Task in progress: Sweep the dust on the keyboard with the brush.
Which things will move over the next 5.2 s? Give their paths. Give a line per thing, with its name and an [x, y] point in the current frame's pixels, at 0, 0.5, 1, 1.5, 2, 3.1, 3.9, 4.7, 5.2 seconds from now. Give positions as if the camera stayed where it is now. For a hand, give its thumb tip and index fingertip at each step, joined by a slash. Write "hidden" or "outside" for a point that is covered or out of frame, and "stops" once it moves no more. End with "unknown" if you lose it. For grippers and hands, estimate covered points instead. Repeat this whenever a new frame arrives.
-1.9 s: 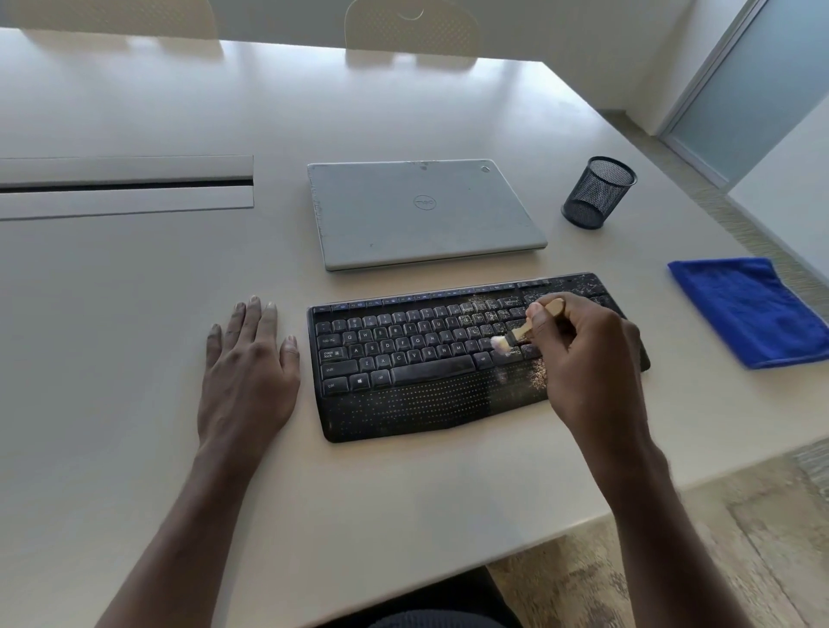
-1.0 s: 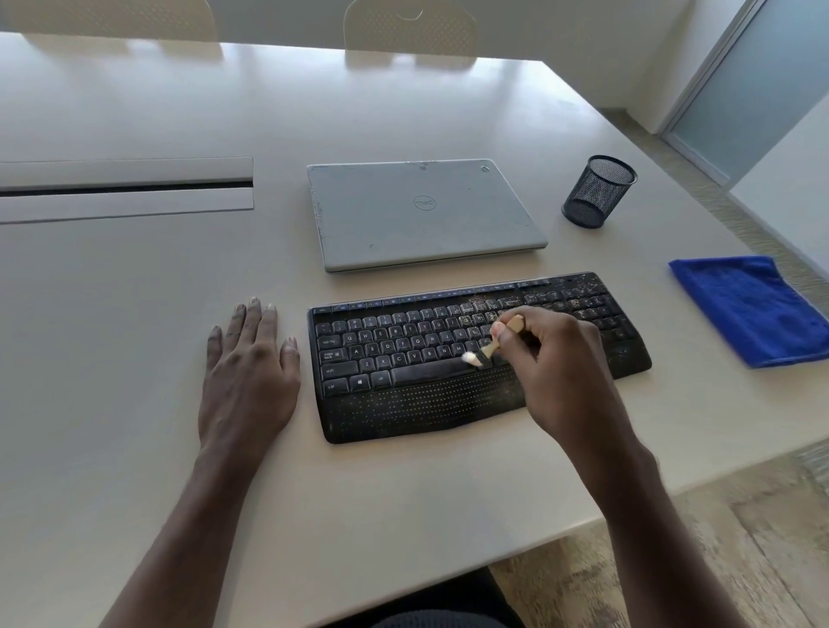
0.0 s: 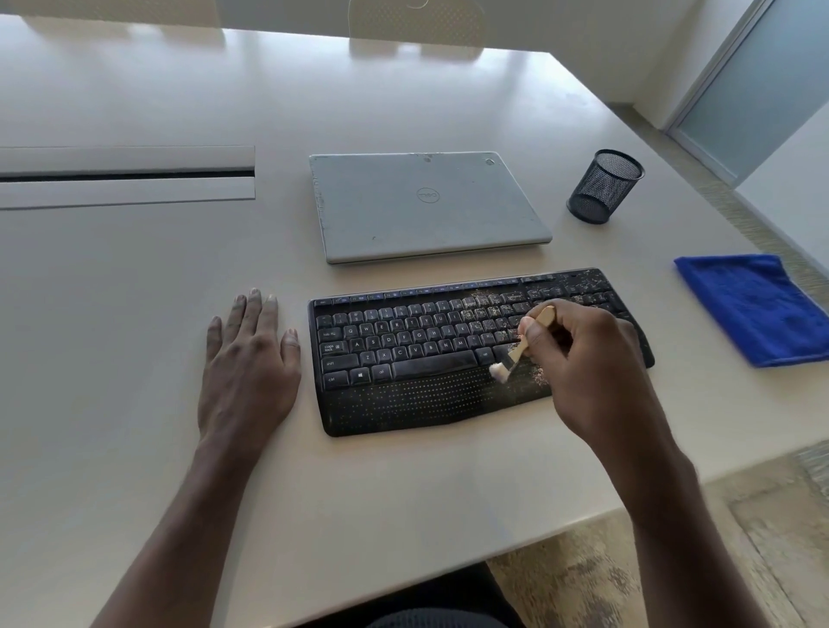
small wooden-handled brush: [521, 346] [544, 350] [522, 370] [521, 342] [461, 254] [474, 266] [476, 265] [466, 260] [491, 276]
right hand: [531, 312]/[528, 338] [546, 325]/[540, 343] [533, 342]/[526, 357] [533, 304]/[528, 322] [471, 228]/[467, 240] [488, 240]/[483, 250] [484, 245]/[478, 262] [480, 236]/[473, 249] [497, 250]/[497, 275]

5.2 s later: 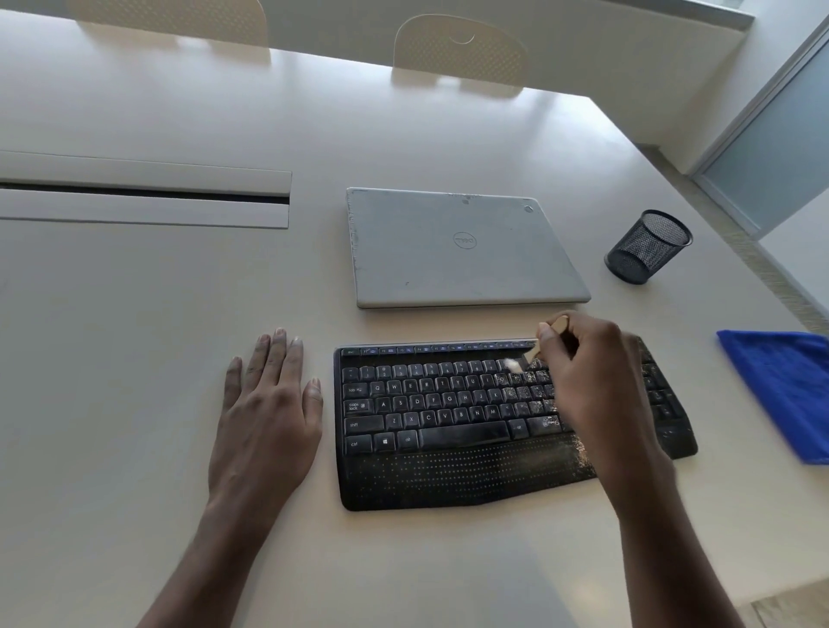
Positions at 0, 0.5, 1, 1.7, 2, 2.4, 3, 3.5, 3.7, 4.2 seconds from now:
small wooden-handled brush: [536, 348] [542, 344] [522, 347] [525, 346] [543, 349] [555, 346] [537, 360] stops
right hand: [546, 321]/[543, 347] [550, 313]/[545, 337] [533, 323]/[525, 343] [533, 326]/[524, 346] [551, 322]/[544, 339] [569, 319]/[560, 336] [545, 329]/[542, 355] [546, 324]/[545, 351] stops

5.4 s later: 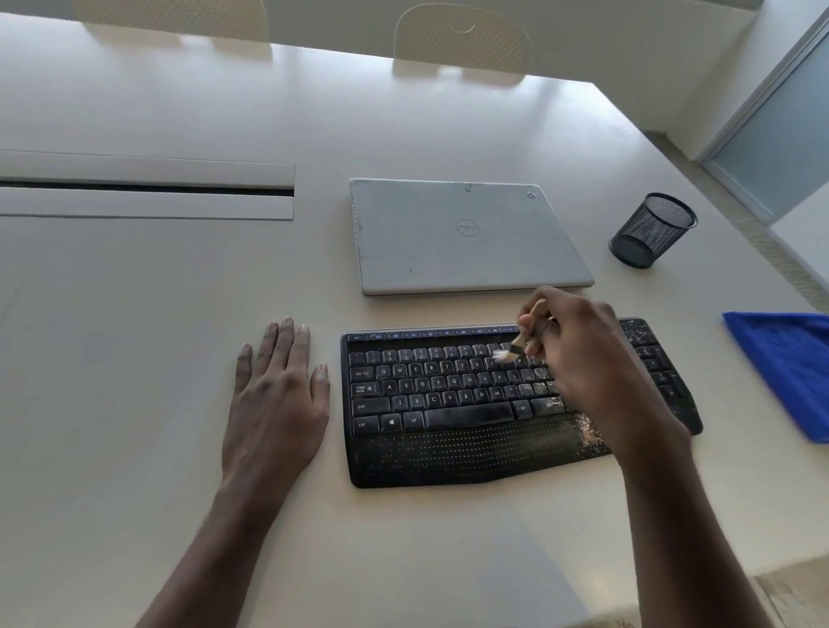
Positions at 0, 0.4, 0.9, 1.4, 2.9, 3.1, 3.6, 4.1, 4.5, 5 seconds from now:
small wooden-handled brush: [523, 337] [546, 340] [571, 333] [559, 351] [547, 365] [599, 355] [566, 369] [565, 378] [579, 385] [589, 366]
left hand: [314, 368]/[294, 325] [314, 367]/[295, 327] [393, 387]/[375, 342] [426, 390]/[401, 343] stops
right hand: [527, 315]/[517, 321] [553, 311]/[549, 315] [583, 313]/[569, 323] [577, 330]/[563, 337] [566, 335]/[562, 351] [605, 330]/[598, 343] [583, 350]/[566, 359] [582, 359]/[568, 369] [596, 359]/[582, 368] [607, 354]/[591, 360]

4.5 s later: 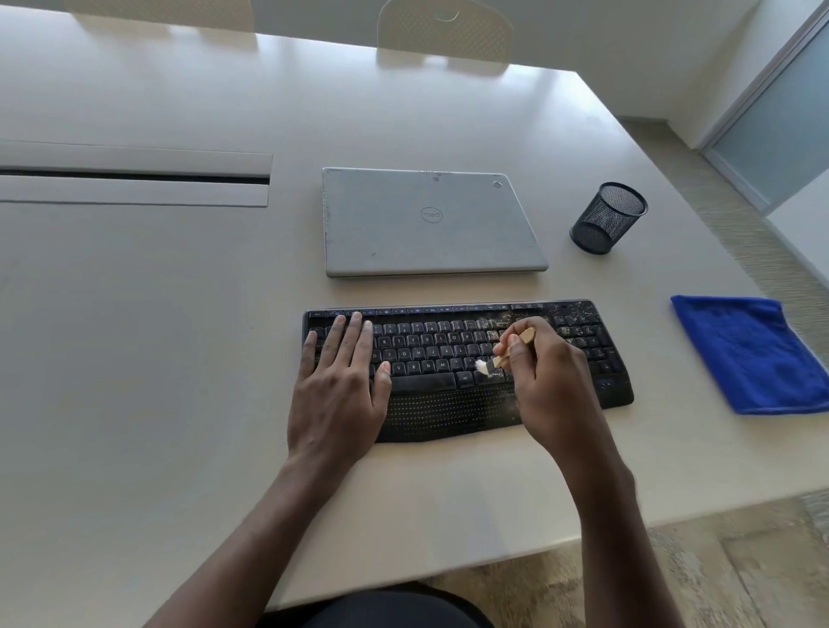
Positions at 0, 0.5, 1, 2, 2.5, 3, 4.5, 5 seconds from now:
small wooden-handled brush: [504, 355] [512, 338] [521, 361] [499, 376] [500, 393] [509, 404] [496, 333] [510, 332]
right hand: [519, 332]/[507, 340] [529, 327]/[514, 333] [535, 334]/[522, 344] [516, 360]/[500, 369] [517, 375]/[502, 386] [531, 382]/[518, 395] [505, 305]/[503, 320] [530, 302]/[524, 316]

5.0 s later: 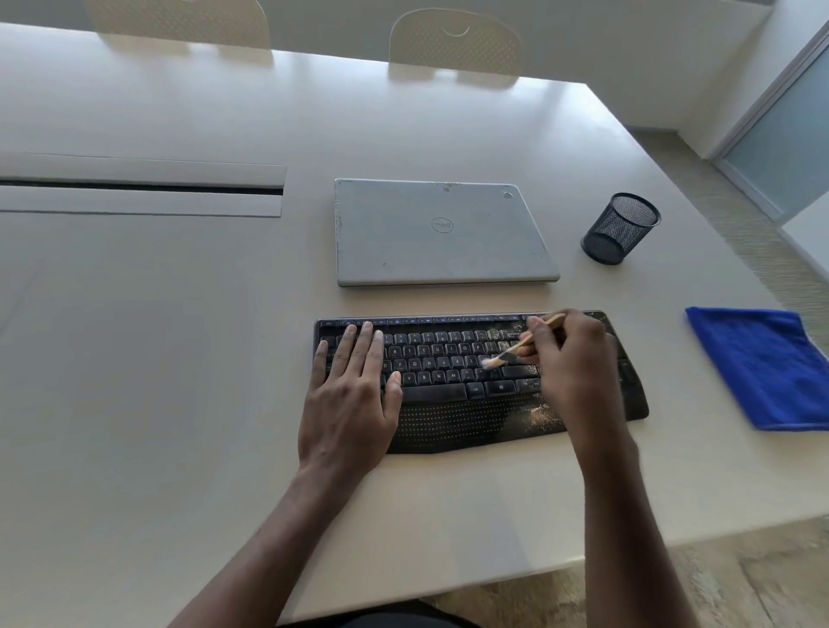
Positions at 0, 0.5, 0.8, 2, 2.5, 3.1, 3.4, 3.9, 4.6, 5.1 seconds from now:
small wooden-handled brush: [522, 343] [537, 321] [507, 303] [512, 310] [516, 322] [520, 312] [526, 315] [523, 321] [531, 329] [522, 337]
right hand: [542, 313]/[536, 328] [552, 302]/[542, 310] [528, 282]/[518, 290] [525, 296]/[512, 302] [531, 301]/[519, 310] [536, 296]/[524, 302] [537, 294]/[523, 302] [534, 294]/[522, 303] [539, 305]/[527, 315] [527, 310]/[516, 322]

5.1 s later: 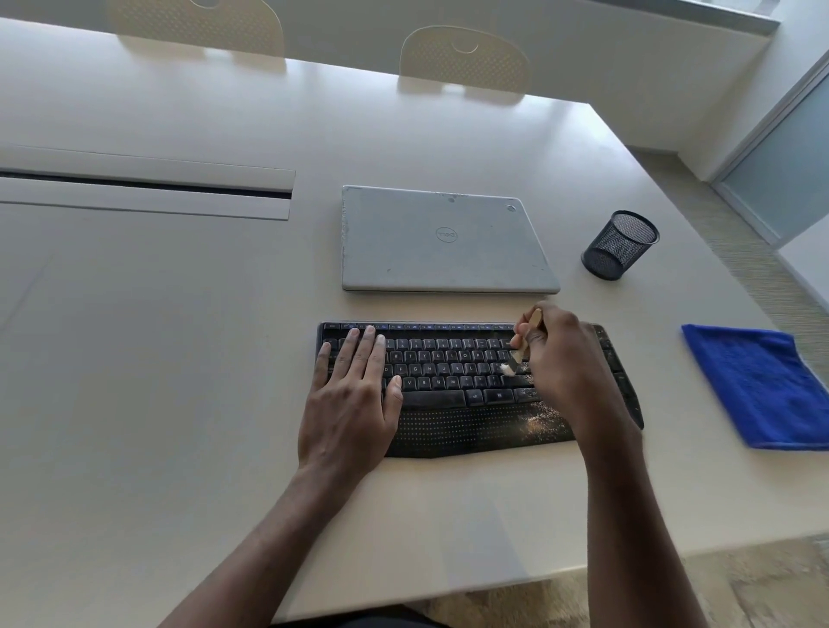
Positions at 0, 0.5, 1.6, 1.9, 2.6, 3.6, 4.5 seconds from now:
small wooden-handled brush: [522, 346] [512, 323] [532, 318] [493, 327] [541, 332] [515, 345] [518, 360]
right hand: [528, 320]/[517, 331] [526, 297]/[525, 308] [542, 292]/[539, 303] [513, 305]/[509, 315] [550, 307]/[548, 318] [525, 327]/[515, 333] [526, 327]/[515, 340]

